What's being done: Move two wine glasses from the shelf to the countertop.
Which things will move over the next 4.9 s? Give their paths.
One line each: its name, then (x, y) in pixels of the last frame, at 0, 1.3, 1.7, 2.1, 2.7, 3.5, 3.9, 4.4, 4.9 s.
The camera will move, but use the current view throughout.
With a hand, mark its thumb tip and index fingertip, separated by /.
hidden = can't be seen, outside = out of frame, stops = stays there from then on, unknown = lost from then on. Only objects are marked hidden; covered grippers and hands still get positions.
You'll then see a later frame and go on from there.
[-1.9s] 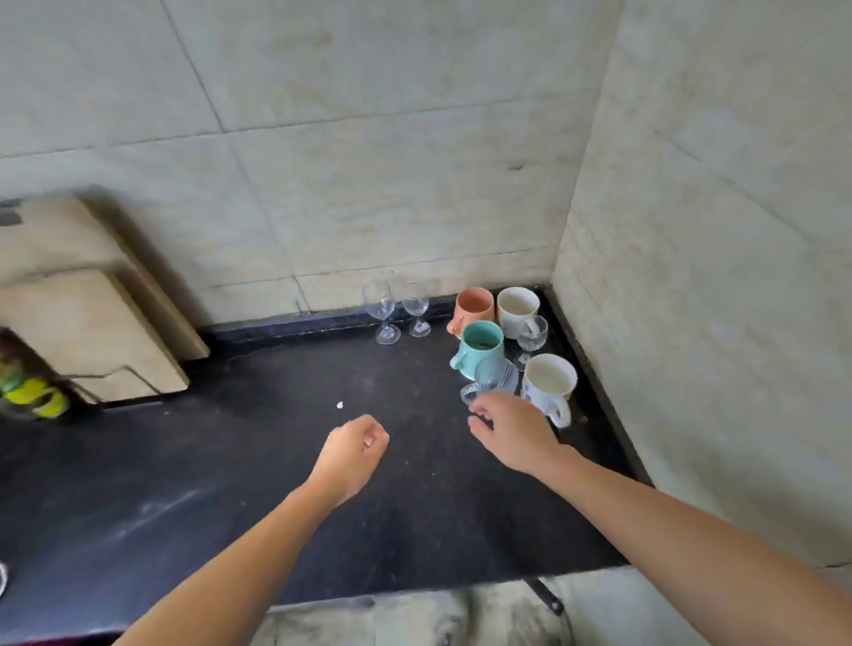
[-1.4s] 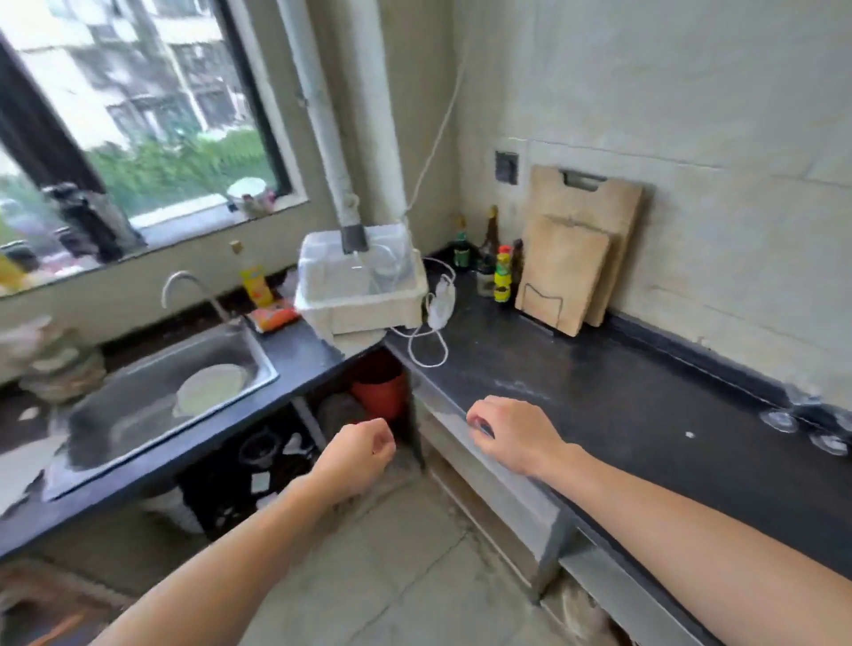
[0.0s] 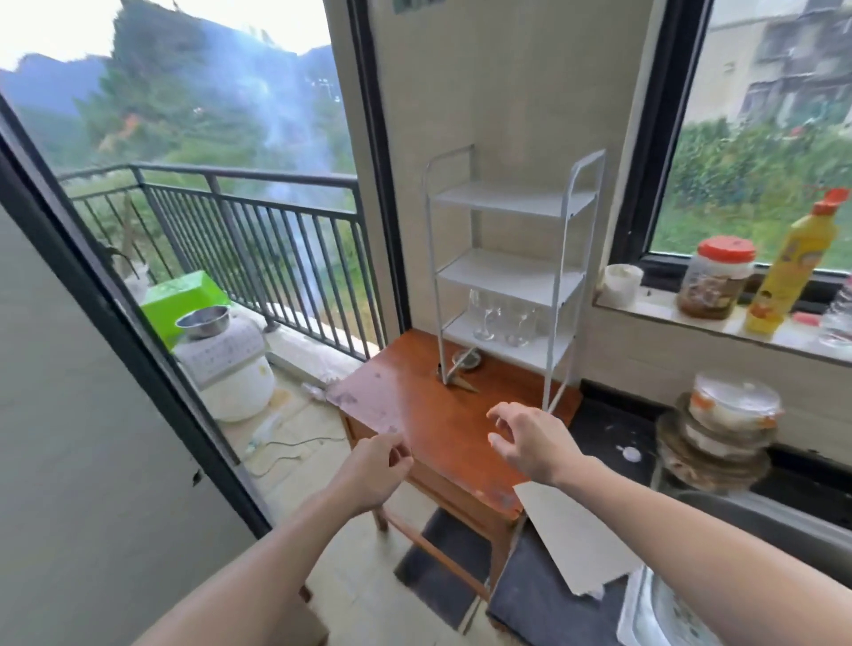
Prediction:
clear stemmed wine glass: (485, 317) (472, 305) (455, 307) (465, 350) outside hidden hidden hidden hidden
clear stemmed wine glass: (514, 324) (504, 316) (501, 328) (522, 387) outside hidden hidden hidden hidden
left hand: (411, 458)/(411, 466) (490, 307)/(489, 302) (471, 320)/(473, 313) (481, 356)/(494, 365) outside unknown
right hand: (487, 431)/(486, 413) (505, 324)/(504, 321) (494, 332)/(513, 320) (518, 384)/(540, 389) outside unknown

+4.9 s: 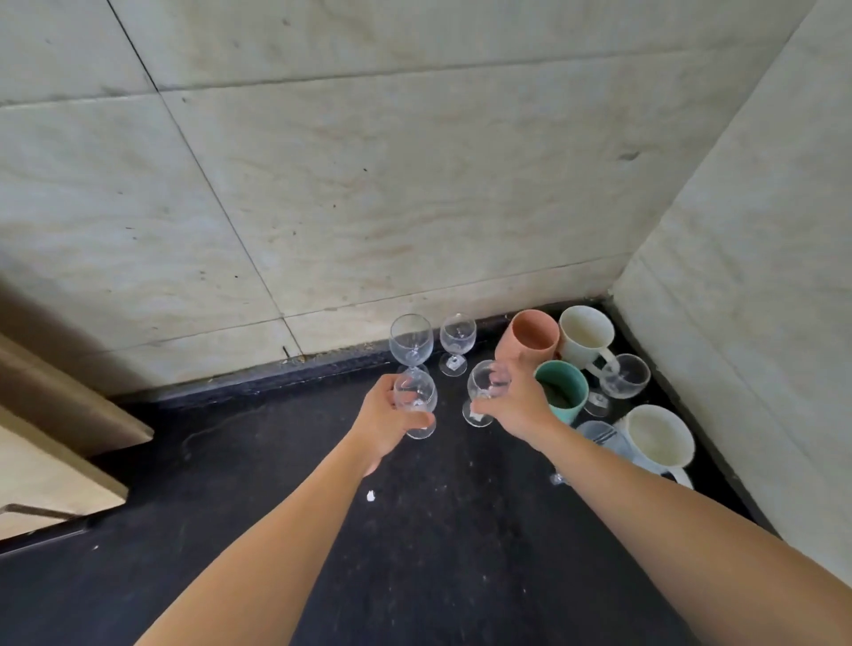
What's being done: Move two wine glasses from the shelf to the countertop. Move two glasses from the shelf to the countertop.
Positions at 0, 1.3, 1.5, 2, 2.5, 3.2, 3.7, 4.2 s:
clear stemmed wine glass: (417, 400) (425, 381) stops
left hand: (432, 423)/(416, 386) outside unknown
right hand: (470, 410)/(488, 370) outside unknown

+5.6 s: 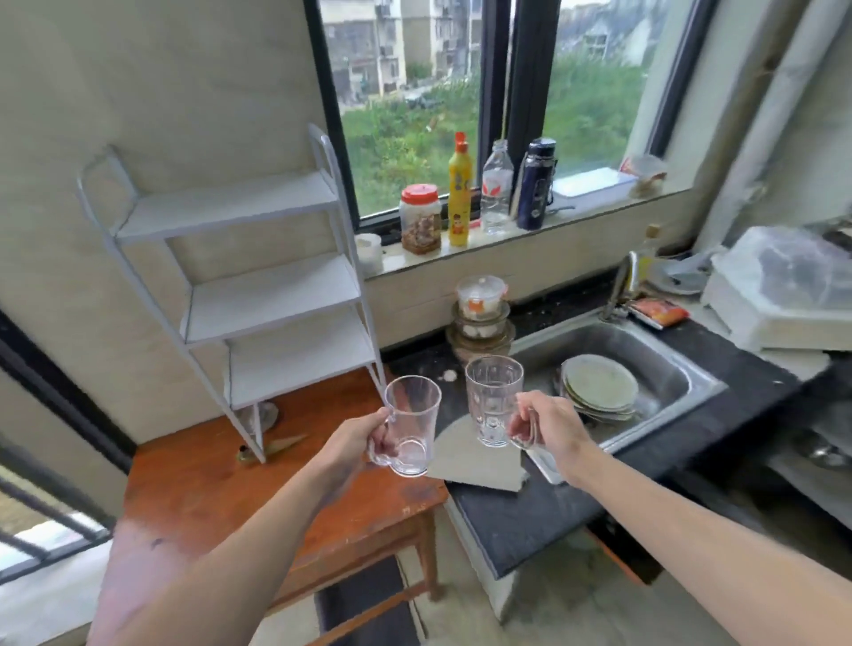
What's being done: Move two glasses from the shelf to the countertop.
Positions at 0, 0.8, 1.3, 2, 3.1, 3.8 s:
smooth clear glass mug: (410, 426) outside outside outside outside outside
faceted clear glass mug: (494, 400) outside outside outside outside outside
left hand: (385, 408)/(388, 446) outside outside outside outside outside
right hand: (519, 404)/(518, 428) outside outside outside outside outside

